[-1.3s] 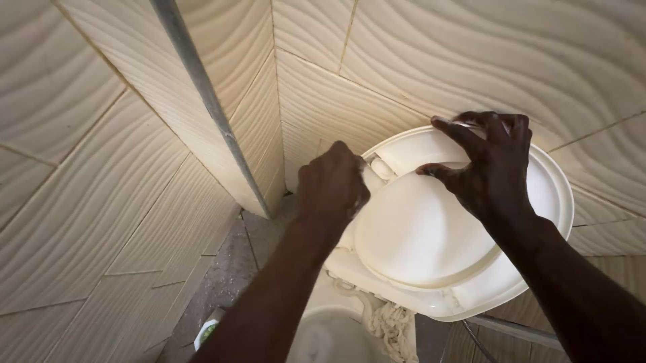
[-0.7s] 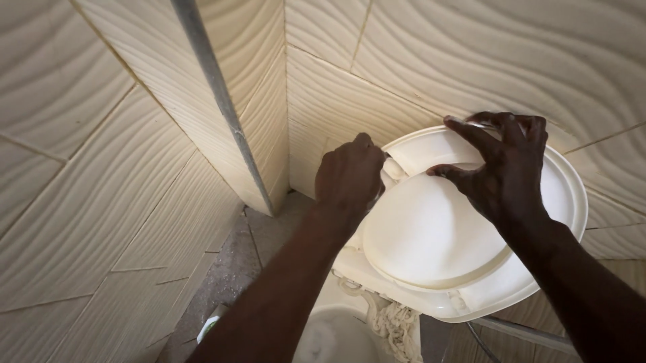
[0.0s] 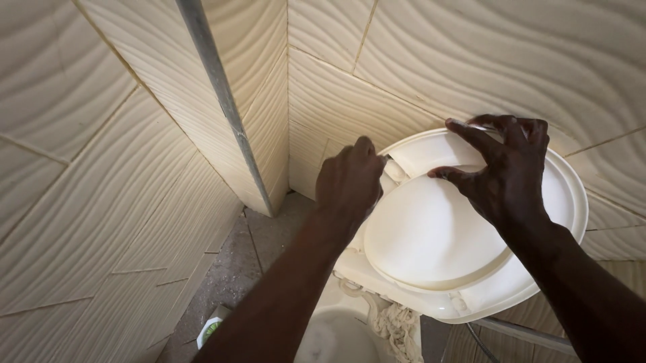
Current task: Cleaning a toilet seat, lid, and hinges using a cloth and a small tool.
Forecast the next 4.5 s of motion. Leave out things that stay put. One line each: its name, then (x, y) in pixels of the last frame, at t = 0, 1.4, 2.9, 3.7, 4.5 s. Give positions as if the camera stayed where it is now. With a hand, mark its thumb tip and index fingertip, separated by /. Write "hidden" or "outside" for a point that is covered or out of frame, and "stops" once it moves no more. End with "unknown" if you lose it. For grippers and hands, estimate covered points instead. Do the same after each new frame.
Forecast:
small metal pick with orange handle: hidden (373, 177) (400, 177) (385, 176) (389, 175)
left hand: (369, 168)/(374, 167) (380, 174)/(379, 171) (372, 174)/(361, 149) (370, 182)/(372, 169) (372, 184)/(378, 181)
right hand: (433, 176)/(452, 124) (433, 178)/(454, 126) (414, 194)/(412, 178) (387, 191)/(391, 187) (398, 191)/(400, 197)

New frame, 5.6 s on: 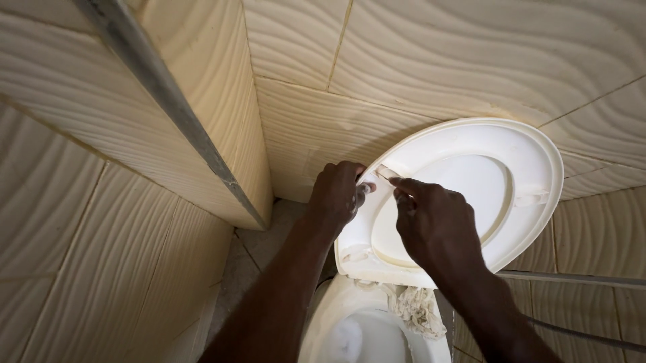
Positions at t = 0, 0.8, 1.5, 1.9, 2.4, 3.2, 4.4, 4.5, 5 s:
small metal pick with orange handle: (387, 178) (390, 188) (402, 179) (404, 189) (407, 198) (401, 195) (396, 200) (396, 200) (389, 190)
left hand: (364, 182)/(367, 171) (373, 184)/(368, 182) (375, 187)/(367, 177) (373, 188)/(366, 181) (377, 190)/(367, 181) (367, 190)/(365, 185) (371, 198)/(369, 189) (370, 200)/(370, 190) (377, 198)/(373, 189)
right hand: (401, 200)/(394, 187) (398, 213)/(391, 193) (412, 200)/(405, 182) (409, 211)/(409, 201) (417, 212)/(412, 215) (413, 209)/(401, 202) (390, 206)/(389, 207) (392, 207)/(387, 199) (396, 201)/(396, 187)

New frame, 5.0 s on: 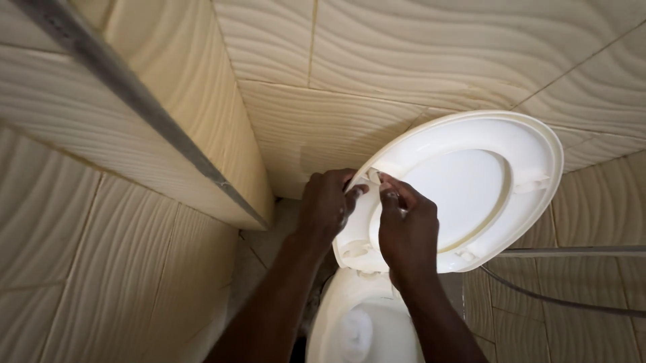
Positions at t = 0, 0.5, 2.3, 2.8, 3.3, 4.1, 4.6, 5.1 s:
off-white cleaning cloth: (417, 295) (417, 295) (388, 195) (351, 192) (389, 259) (395, 268) (390, 286) (375, 337)
small metal pick with orange handle: (378, 178) (390, 184) (276, 298) (267, 326) (279, 305) (304, 197) (312, 184) (320, 180)
left hand: (368, 188)/(364, 178) (370, 187)/(360, 178) (282, 322)/(291, 305) (278, 331)/(282, 320) (289, 313)/(290, 304) (351, 216)/(363, 198) (387, 220)/(407, 188) (358, 326)/(363, 314)
right hand: (385, 188)/(386, 175) (394, 196)/(394, 193) (378, 205)/(384, 175) (374, 170)/(374, 149) (397, 250)/(415, 242) (402, 273)/(400, 257) (362, 190)/(369, 154) (382, 183)/(377, 146)

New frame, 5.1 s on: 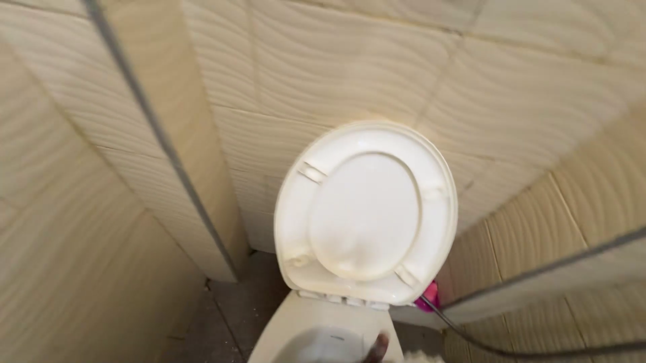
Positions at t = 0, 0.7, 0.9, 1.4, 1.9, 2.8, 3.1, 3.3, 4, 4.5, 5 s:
off-white cleaning cloth: (419, 357) (383, 203) (397, 208) (383, 201) (388, 205) (542, 212) (531, 215) (509, 189) (489, 199) (372, 275) (383, 358)
small metal pick with orange handle: (356, 203) (357, 204) (347, 202) (356, 209) (361, 205) hidden hidden hidden (349, 234) (296, 296) outside
left hand: outside/(372, 358) (365, 214)/(355, 196) (364, 214)/(360, 201) (365, 212)/(370, 193) (370, 209)/(370, 193) (378, 206)/(381, 194) (376, 212)/(373, 207) (375, 226)/(370, 225) (359, 234)/(354, 231) (308, 294)/(309, 281) (370, 343)/(373, 344)
right hand: (414, 213)/(413, 177) (393, 230)/(384, 204) (408, 222)/(413, 197) (391, 227)/(382, 200) (402, 225)/(394, 196) (510, 233)/(544, 211) (536, 214)/(542, 198) (501, 192)/(522, 174) (489, 211)/(503, 182) (362, 300)/(353, 289) outside/(391, 344)

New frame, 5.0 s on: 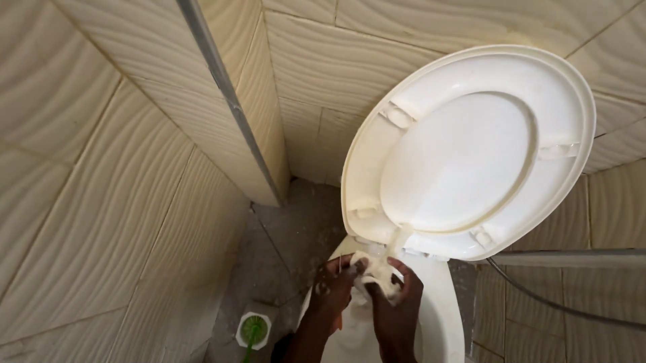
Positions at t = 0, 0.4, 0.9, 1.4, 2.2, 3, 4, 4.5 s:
off-white cleaning cloth: (378, 272) (368, 226) (362, 225) (361, 216) (361, 213) (363, 224) (362, 218) (349, 228)
small metal pick with orange handle: (338, 287) (341, 238) (343, 182) (344, 181) (346, 181) (345, 181) stops
left hand: (365, 258)/(369, 261) (343, 211)/(322, 198) (361, 183)/(348, 181) (350, 191)/(347, 191) (350, 183)/(348, 180) (350, 184)/(344, 181) (352, 183)/(352, 173) (351, 184)/(348, 175)
right hand: (366, 283)/(386, 260) (365, 229)/(386, 214) (365, 227)/(380, 220) (351, 237)/(370, 212) (347, 225)/(355, 217) (353, 238)/(352, 227) (361, 230)/(365, 216) (335, 244)/(365, 214)

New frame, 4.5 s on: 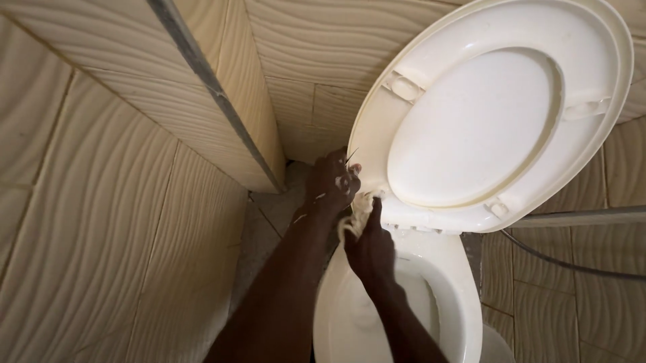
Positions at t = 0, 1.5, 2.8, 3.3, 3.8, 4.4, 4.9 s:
off-white cleaning cloth: (360, 212) (376, 251) (483, 228) (558, 278) (473, 228) (474, 214) (473, 236)
left hand: (359, 165)/(355, 155) (356, 169)/(353, 157) (355, 169)/(353, 160) (368, 164)/(370, 155) (350, 171)/(350, 178) (348, 169)/(340, 155) (354, 171)/(346, 169)
right hand: (347, 230)/(376, 196) (373, 248)/(369, 239) (487, 220)/(512, 215) (490, 247)/(508, 212) (463, 217)/(477, 211) (478, 209)/(487, 208) (487, 226)/(500, 220)

